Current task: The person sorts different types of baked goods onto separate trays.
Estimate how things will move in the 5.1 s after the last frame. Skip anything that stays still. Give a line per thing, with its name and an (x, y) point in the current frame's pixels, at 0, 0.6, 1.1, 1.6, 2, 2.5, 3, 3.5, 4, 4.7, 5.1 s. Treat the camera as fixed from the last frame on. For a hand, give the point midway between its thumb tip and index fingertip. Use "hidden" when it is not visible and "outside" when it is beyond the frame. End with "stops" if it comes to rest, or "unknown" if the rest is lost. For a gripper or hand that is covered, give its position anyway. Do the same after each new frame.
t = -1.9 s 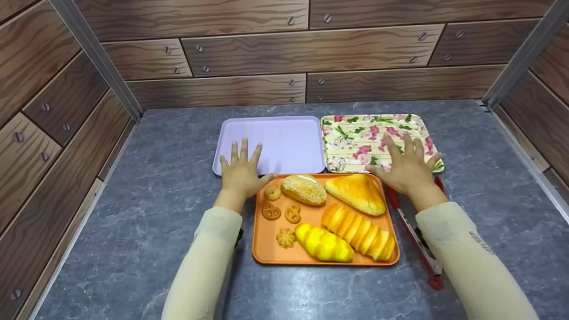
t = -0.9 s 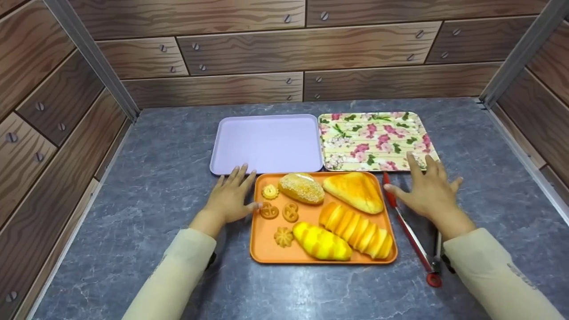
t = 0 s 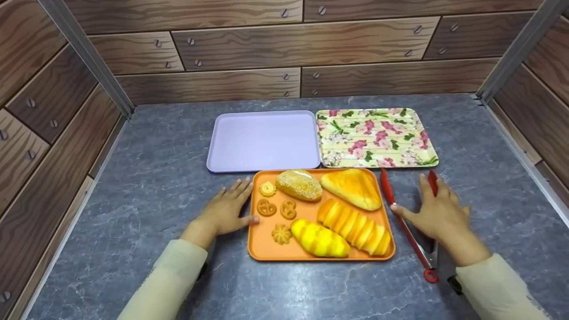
red-tipped metal tongs: (421, 227) (421, 225) (420, 225) (428, 220) (431, 199) (424, 183) (419, 179) (407, 184) (398, 192) (395, 195) (395, 195)
right hand: (412, 193) (423, 213) (425, 218) (431, 212) (434, 194) (437, 185) (430, 187) (422, 191) (415, 197) (413, 202) (414, 203)

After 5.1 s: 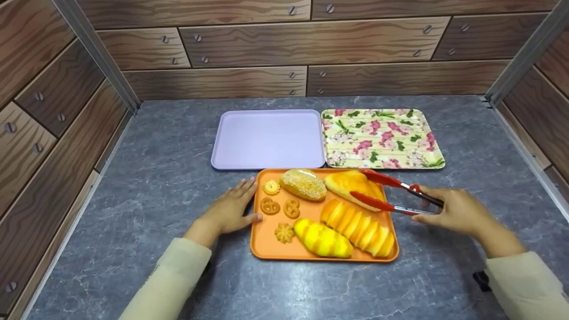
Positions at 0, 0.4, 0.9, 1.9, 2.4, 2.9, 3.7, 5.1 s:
red-tipped metal tongs: (400, 197) (401, 197) (409, 187) (422, 148) (425, 144) (428, 137) (429, 137) (412, 146)
triangular golden bread: (357, 188) (358, 188) (359, 174) (386, 132) (393, 129) (401, 123) stops
right hand: (419, 206) (421, 205) (428, 196) (439, 160) (439, 155) (440, 147) (440, 147) (428, 155)

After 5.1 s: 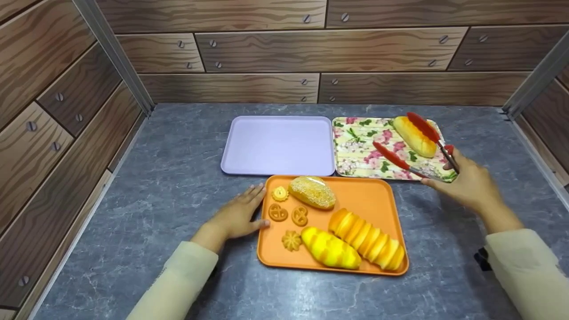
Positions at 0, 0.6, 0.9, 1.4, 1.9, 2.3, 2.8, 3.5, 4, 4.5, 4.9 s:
red-tipped metal tongs: (425, 157) (409, 178) (405, 192) (410, 216) (412, 232) (412, 238) (411, 242) (415, 226) (426, 199) (428, 171) (427, 157)
long ridged orange loaf: (367, 240) (367, 240) (367, 240) (367, 240) (367, 240) (367, 240) (366, 240) (369, 221) (383, 188) (389, 158) (392, 142)
right hand: (442, 167) (426, 188) (425, 199) (431, 220) (434, 235) (434, 240) (434, 242) (437, 231) (447, 207) (450, 182) (446, 167)

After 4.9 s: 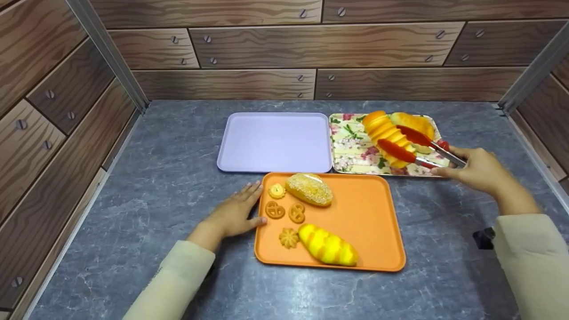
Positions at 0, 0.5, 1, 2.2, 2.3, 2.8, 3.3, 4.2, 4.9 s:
red-tipped metal tongs: (424, 153) (418, 146) (411, 145) (408, 145) (408, 144) (393, 153) (367, 176) (349, 196) (350, 198)
right hand: (442, 163) (435, 155) (428, 154) (425, 155) (426, 155) (408, 166) (385, 184) (369, 203) (371, 204)

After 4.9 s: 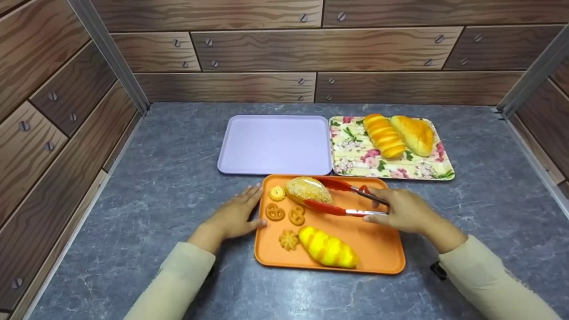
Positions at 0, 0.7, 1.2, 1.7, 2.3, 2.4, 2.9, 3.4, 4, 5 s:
red-tipped metal tongs: (349, 200) (360, 191) (366, 171) (373, 155) (374, 150) (374, 150) (372, 146) (370, 148) (371, 144) (356, 182)
oval sesame bun: (309, 192) (317, 179) (328, 155) (342, 134) (349, 131) stops
right hand: (370, 206) (379, 199) (385, 183) (391, 167) (388, 165) (389, 163) (386, 158) (384, 158) (385, 156) (376, 190)

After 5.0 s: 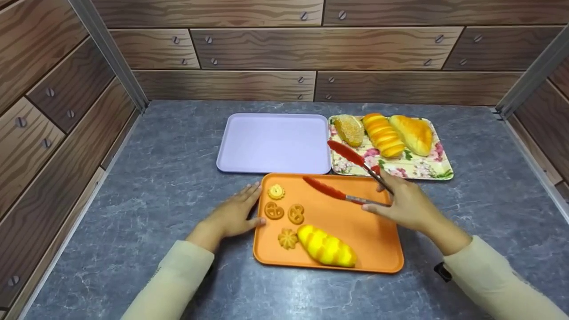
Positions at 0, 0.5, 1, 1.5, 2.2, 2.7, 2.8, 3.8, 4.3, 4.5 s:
red-tipped metal tongs: (356, 181) (353, 208) (360, 233) (366, 243) (369, 245) (374, 235) (375, 232) (396, 179) (395, 166) (394, 164)
yellow striped croissant: (326, 246) (326, 246) (326, 246) (326, 246) (326, 246) (329, 235) (330, 230) (357, 172) (359, 160) (359, 159)
right hand: (375, 189) (375, 215) (381, 234) (388, 243) (390, 245) (396, 237) (399, 234) (418, 185) (415, 172) (414, 170)

